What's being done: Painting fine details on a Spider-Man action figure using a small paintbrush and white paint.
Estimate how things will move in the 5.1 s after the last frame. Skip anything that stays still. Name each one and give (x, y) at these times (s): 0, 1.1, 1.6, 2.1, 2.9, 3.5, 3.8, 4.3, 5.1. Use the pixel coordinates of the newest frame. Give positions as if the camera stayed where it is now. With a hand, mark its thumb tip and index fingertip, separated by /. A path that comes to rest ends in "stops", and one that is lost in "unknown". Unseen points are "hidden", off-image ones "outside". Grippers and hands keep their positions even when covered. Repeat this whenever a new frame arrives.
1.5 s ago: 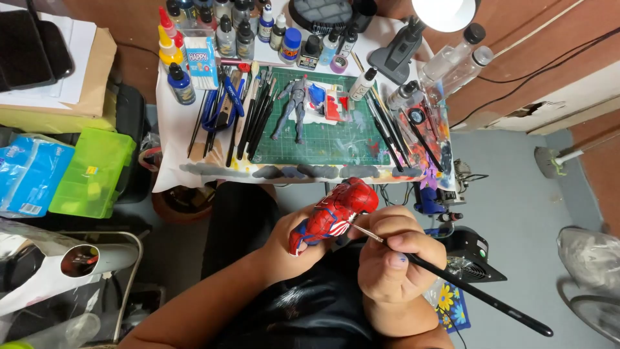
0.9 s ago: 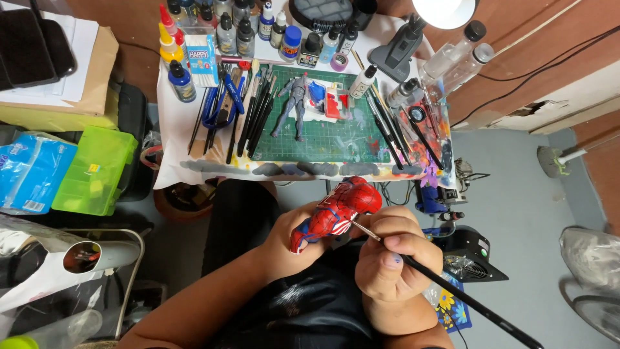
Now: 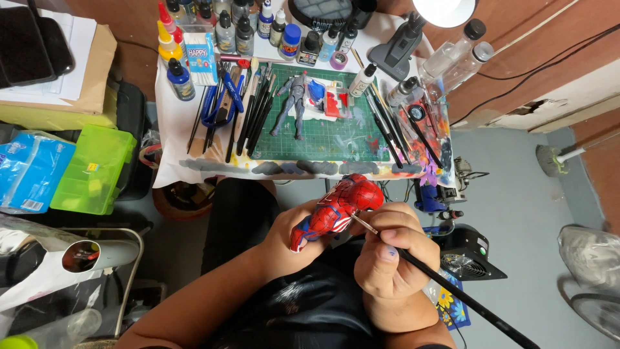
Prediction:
long black fine-tip paintbrush: (446, 283) (444, 281) (445, 280) (446, 279) (447, 279) (448, 277) (450, 277) (456, 275) (448, 280)

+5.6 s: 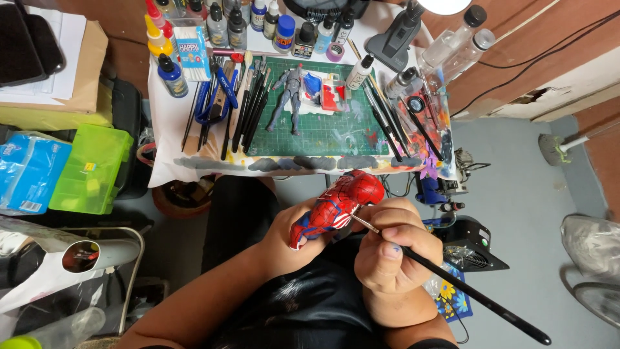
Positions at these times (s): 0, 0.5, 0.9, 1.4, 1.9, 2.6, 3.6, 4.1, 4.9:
left hand: (328, 231)/(335, 210) (330, 232)/(333, 215) (330, 232)/(336, 212) (331, 232)/(328, 220) (332, 232)/(328, 220) (330, 231)/(325, 224) (331, 231)/(326, 222) (328, 232)/(326, 222) (332, 233)/(320, 232)

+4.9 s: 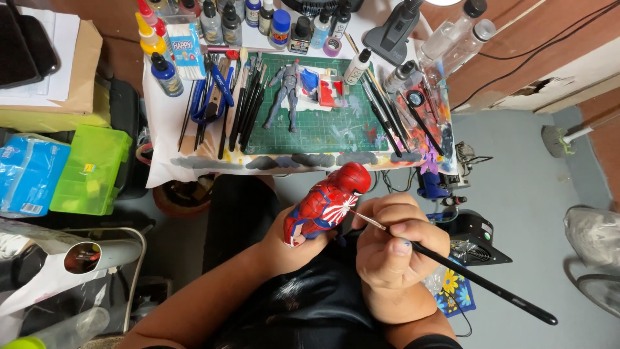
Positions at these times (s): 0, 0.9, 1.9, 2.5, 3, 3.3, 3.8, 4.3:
right hand: (401, 241)/(401, 232) (390, 238)/(390, 230) (385, 235)/(385, 228) (384, 236)/(386, 229) (394, 238)/(394, 229) stops

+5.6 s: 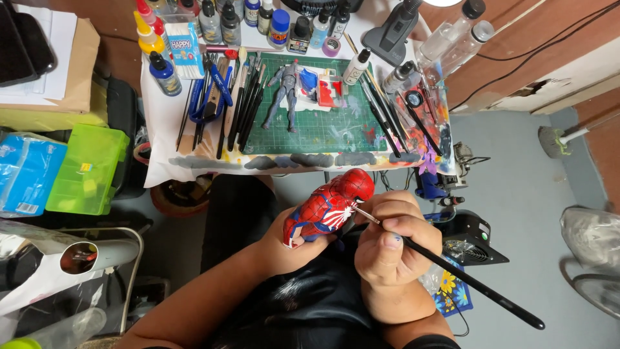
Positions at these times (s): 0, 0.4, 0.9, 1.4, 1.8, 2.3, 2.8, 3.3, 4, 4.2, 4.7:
red and blue Spider-Man action figure: (325, 211) (323, 214) (323, 214) (323, 208) (315, 193) (304, 187) (289, 183) (292, 179) (312, 187) (315, 192) (323, 197)
long black fine-tip paintbrush: (448, 267) (459, 258) (455, 260) (457, 251) (482, 240) (450, 159) (372, 91) (366, 93) (424, 174) (426, 185) (441, 186)
left hand: (330, 234)/(320, 233) (332, 237)/(330, 230) (333, 238)/(326, 236) (351, 245)/(337, 199) (325, 226)/(323, 186) (309, 213)/(307, 191) (291, 209)/(289, 179) (297, 202)/(288, 174) (308, 213)/(307, 187) (312, 219)/(310, 191) (320, 224)/(313, 197)
right hand: (393, 234)/(393, 227) (410, 235)/(406, 227) (404, 230)/(399, 225) (407, 226)/(397, 221) (444, 215)/(438, 209) (417, 144)/(419, 140) (354, 88)/(353, 84) (346, 90)/(347, 87) (380, 156)/(385, 150) (381, 160)/(384, 159) (396, 164)/(400, 162)

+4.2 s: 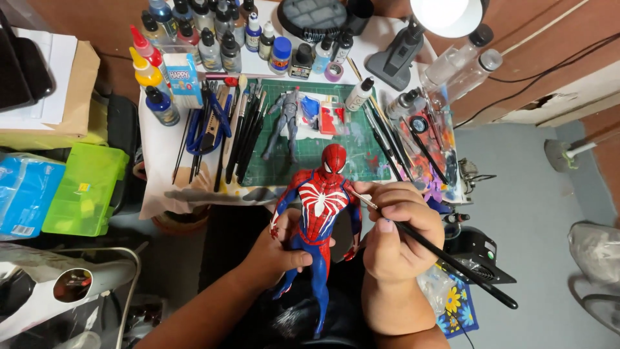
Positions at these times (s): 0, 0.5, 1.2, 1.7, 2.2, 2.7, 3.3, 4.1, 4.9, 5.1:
long black fine-tip paintbrush: (434, 249) (450, 250) (441, 260) (435, 261) (429, 259) (430, 260) (431, 261) stops
left hand: (312, 261)/(311, 227) (320, 268)/(314, 235) stops
right hand: (385, 218)/(388, 215) (402, 223)/(405, 219) (386, 220)/(388, 220) (377, 219)/(381, 219) stops

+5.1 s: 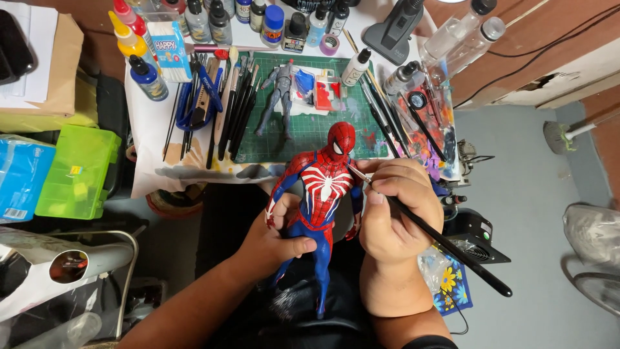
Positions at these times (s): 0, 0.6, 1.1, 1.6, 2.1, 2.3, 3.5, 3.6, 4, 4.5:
long black fine-tip paintbrush: (431, 231) (429, 229) (433, 223) (425, 225) (412, 230) (409, 230) (406, 231) stops
right hand: (371, 188)/(373, 187) (372, 186)/(375, 185) (380, 189)/(382, 188) (372, 190)/(377, 187) (360, 193)/(367, 191) (358, 193)/(364, 189) (356, 192)/(362, 189) stops

